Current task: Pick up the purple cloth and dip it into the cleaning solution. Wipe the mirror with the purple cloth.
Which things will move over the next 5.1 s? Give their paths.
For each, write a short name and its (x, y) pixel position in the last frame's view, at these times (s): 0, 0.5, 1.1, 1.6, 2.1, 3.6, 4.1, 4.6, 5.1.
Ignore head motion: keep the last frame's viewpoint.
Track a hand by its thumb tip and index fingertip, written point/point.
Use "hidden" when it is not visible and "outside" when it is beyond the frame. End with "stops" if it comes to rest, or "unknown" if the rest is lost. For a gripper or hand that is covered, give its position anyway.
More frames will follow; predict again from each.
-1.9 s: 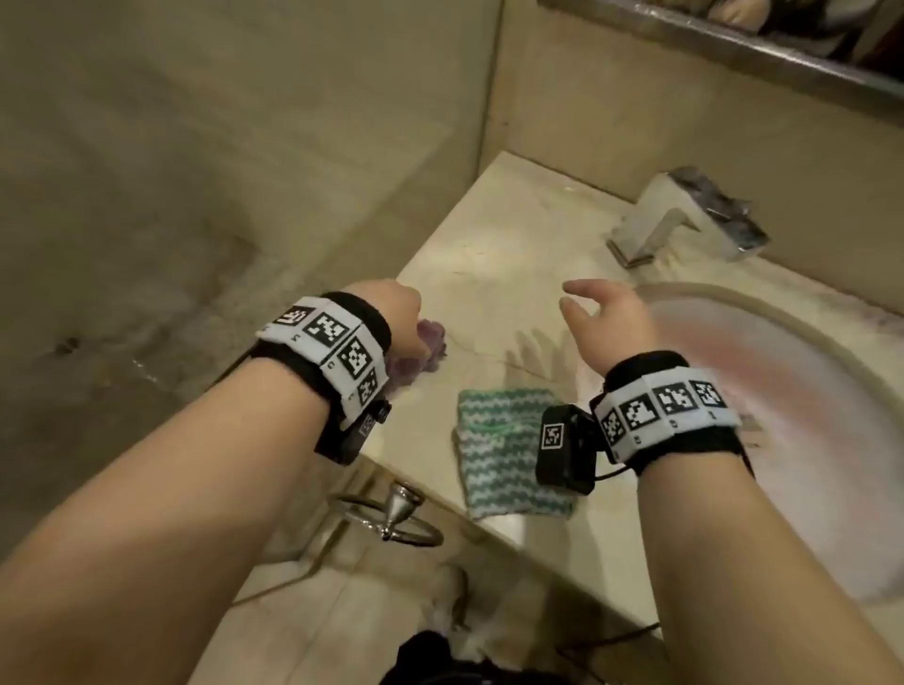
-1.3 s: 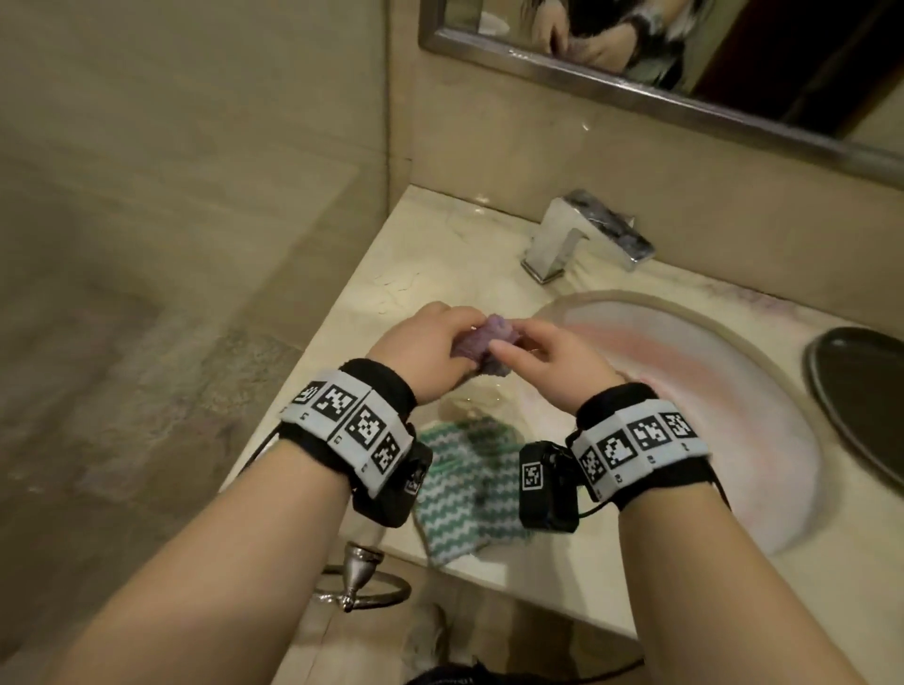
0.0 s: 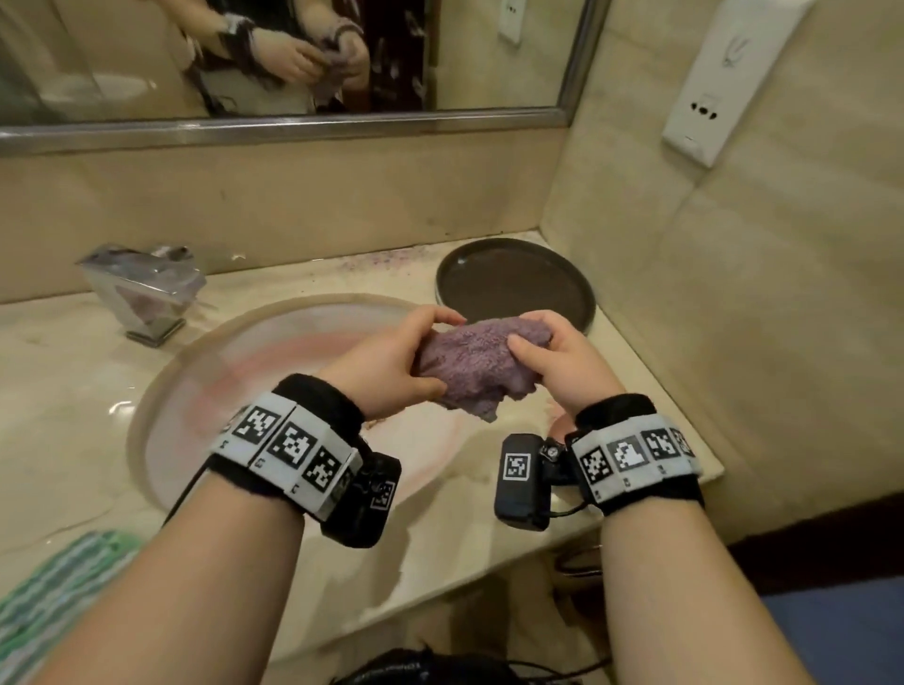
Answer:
purple cloth: (480, 364) (585, 361) (658, 340) (654, 376) (633, 423) (611, 290) (563, 277) (522, 246) (532, 200)
left hand: (448, 384)/(468, 319) (558, 378)/(562, 324) (633, 360)/(623, 340) (614, 390)/(607, 369) (590, 385)/(588, 370) (511, 274)/(523, 268) (553, 262)/(549, 238) (519, 238)/(504, 208) (482, 136)/(483, 100)
right hand: (498, 335)/(506, 325) (618, 325)/(600, 319) (652, 344)/(657, 320) (652, 363)/(649, 346) (626, 400)/(619, 394) (610, 259)/(616, 242) (556, 225)/(570, 219) (561, 236)/(551, 200) (555, 157)/(550, 141)

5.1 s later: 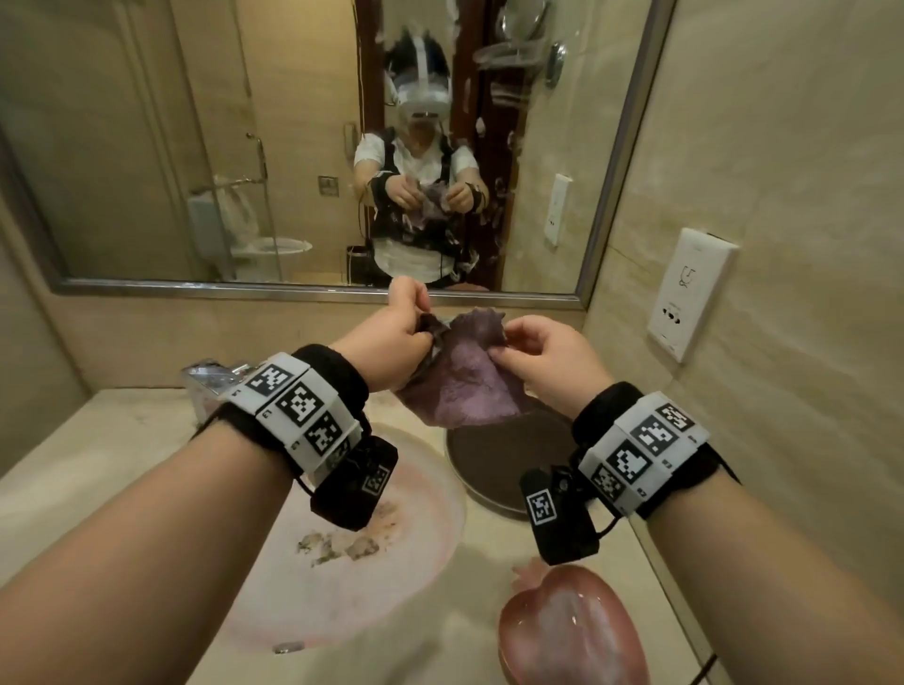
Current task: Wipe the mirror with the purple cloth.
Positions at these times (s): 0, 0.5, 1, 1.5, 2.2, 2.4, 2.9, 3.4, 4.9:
purple cloth: (465, 373) (412, 287) (351, 185) (356, 11) outside outside outside outside outside
left hand: (427, 326)/(427, 304) (393, 260)/(395, 216) (346, 140)/(336, 84) outside outside outside outside outside outside
right hand: (486, 344)/(487, 332) (429, 260)/(433, 224) (381, 167)/(377, 155) outside outside outside outside outside outside

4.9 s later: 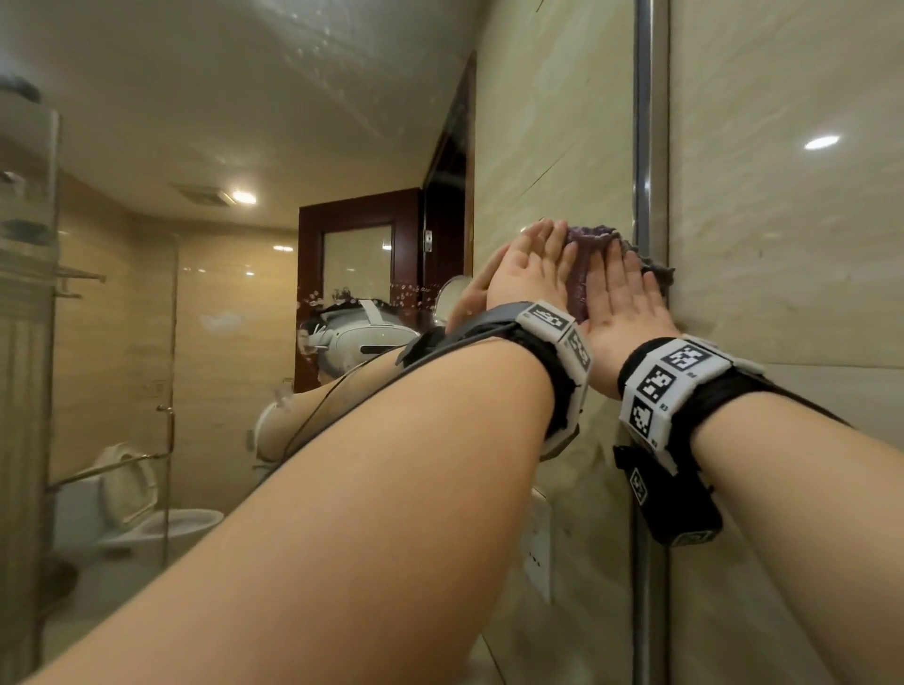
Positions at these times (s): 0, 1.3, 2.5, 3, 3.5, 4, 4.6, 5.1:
purple cloth: (582, 274) (183, 325) (540, 369) (588, 369) (473, 388) (192, 390) (165, 432) (319, 441)
left hand: (579, 305)/(567, 230) (176, 367)/(149, 269) (549, 405)/(528, 323) (595, 407)/(582, 328) (465, 420)/(460, 336) (190, 428)/(160, 331) (168, 468)/(122, 376) (318, 478)/(288, 392)
right hand: (579, 316)/(598, 250) (186, 381)/(201, 286) (538, 416)/(555, 341) (588, 416)/(606, 342) (472, 444)/(488, 351) (206, 442)/(212, 339) (188, 483)/(185, 385) (334, 494)/(338, 400)

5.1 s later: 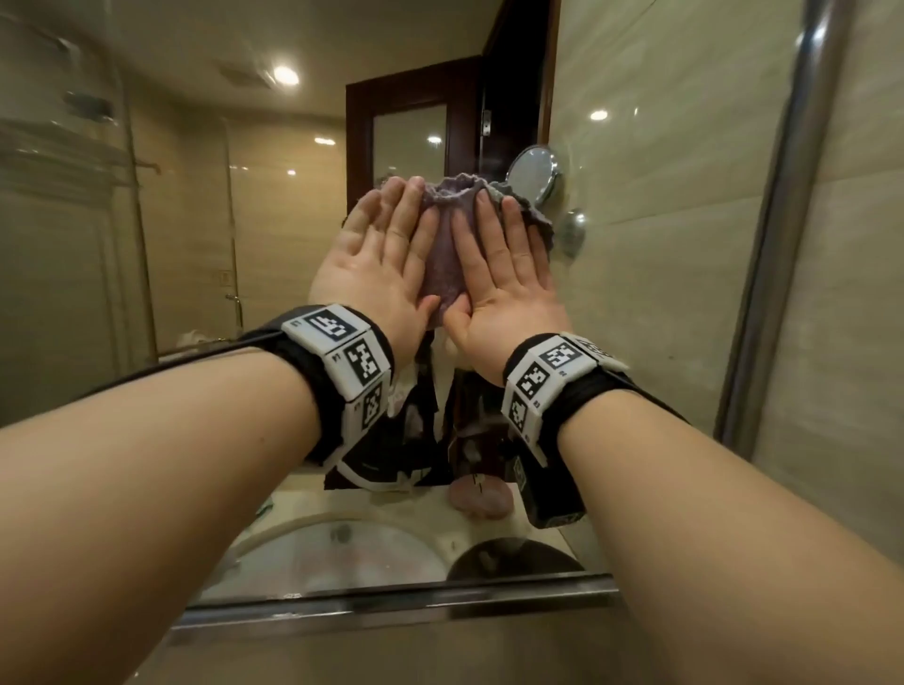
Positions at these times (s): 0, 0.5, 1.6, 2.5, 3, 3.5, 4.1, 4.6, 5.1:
purple cloth: (445, 243) (627, 255) (602, 303) (343, 316) (347, 334) (431, 361) (612, 361) (676, 357) (638, 374)
left hand: (446, 277)/(422, 186) (630, 286)/(619, 198) (596, 333)/(595, 250) (335, 353)/(315, 262) (347, 370)/(319, 284) (432, 390)/(407, 309) (614, 394)/(603, 316) (684, 390)/(679, 315) (629, 410)/(634, 332)
right hand: (455, 299)/(460, 207) (619, 301)/(647, 220) (599, 354)/(621, 268) (357, 369)/(363, 280) (361, 388)/(366, 304) (447, 409)/(447, 328) (615, 407)/(625, 329) (669, 404)/(693, 329) (631, 427)/(658, 348)

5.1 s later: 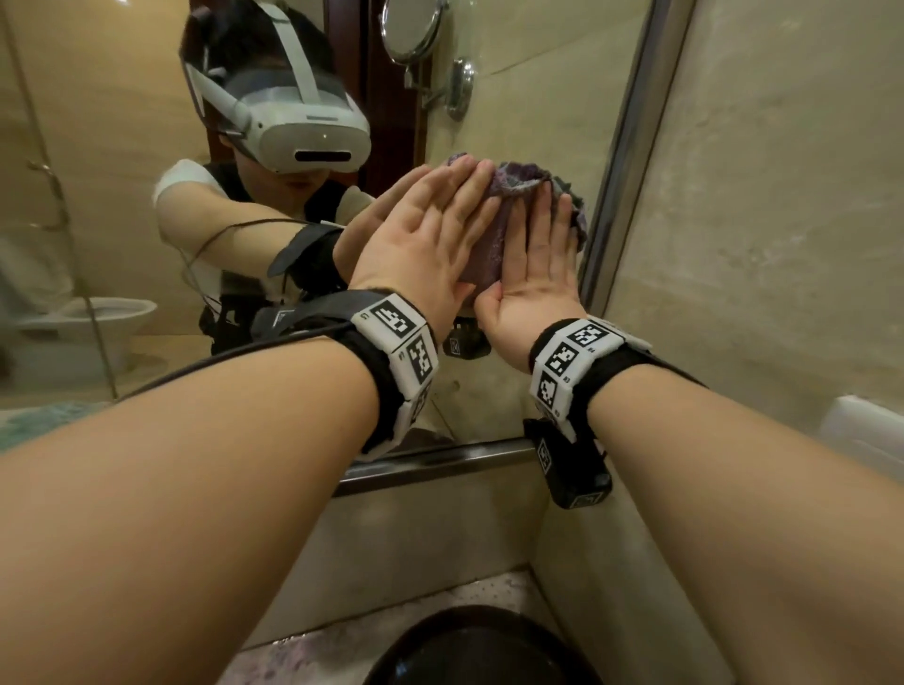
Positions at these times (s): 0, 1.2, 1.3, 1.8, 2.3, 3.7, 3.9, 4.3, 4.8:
purple cloth: (499, 226) (107, 292) (116, 297) (222, 312) (472, 320) (240, 372) (150, 389) (172, 406) (388, 406)
left hand: (485, 268)/(493, 169) (90, 342)/(27, 222) (99, 347)/(23, 224) (219, 352)/(149, 247) (468, 355)/(462, 275) (217, 412)/(223, 325) (124, 429)/(117, 339) (145, 449)/(110, 369) (365, 441)/(371, 371)
right hand: (490, 291)/(523, 198) (136, 367)/(153, 257) (151, 371)/(162, 264) (259, 373)/(249, 276) (469, 372)/(491, 297) (239, 429)/(267, 348) (155, 443)/(178, 364) (182, 470)/(206, 373) (383, 451)/(400, 392)

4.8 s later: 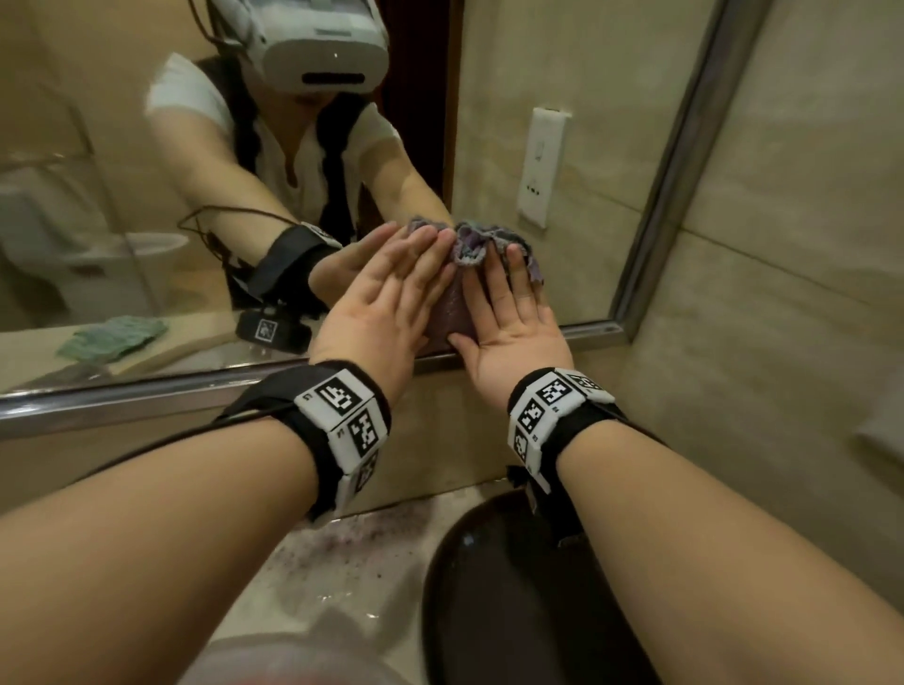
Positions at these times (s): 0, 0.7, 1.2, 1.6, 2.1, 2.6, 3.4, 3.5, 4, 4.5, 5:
purple cloth: (456, 280) (592, 285) (567, 336) (525, 342) (420, 358) (321, 370) (241, 383) (225, 384) (107, 403) outside outside
left hand: (434, 318)/(441, 235) (570, 319)/(601, 252) (548, 356)/(556, 311) (502, 365)/(515, 315) (396, 374)/(412, 322) (289, 383)/(308, 350) (188, 400)/(213, 372) (161, 405)/(193, 374) (48, 418)/(70, 397) outside outside
right hand: (449, 333)/(470, 263) (576, 349)/(590, 303) (587, 349)/(566, 322) (545, 352)/(522, 333) (440, 364)/(422, 350) (346, 378)/(332, 365) (279, 371)/(258, 371) (263, 372)/(244, 374) (131, 391)/(127, 387) outside outside

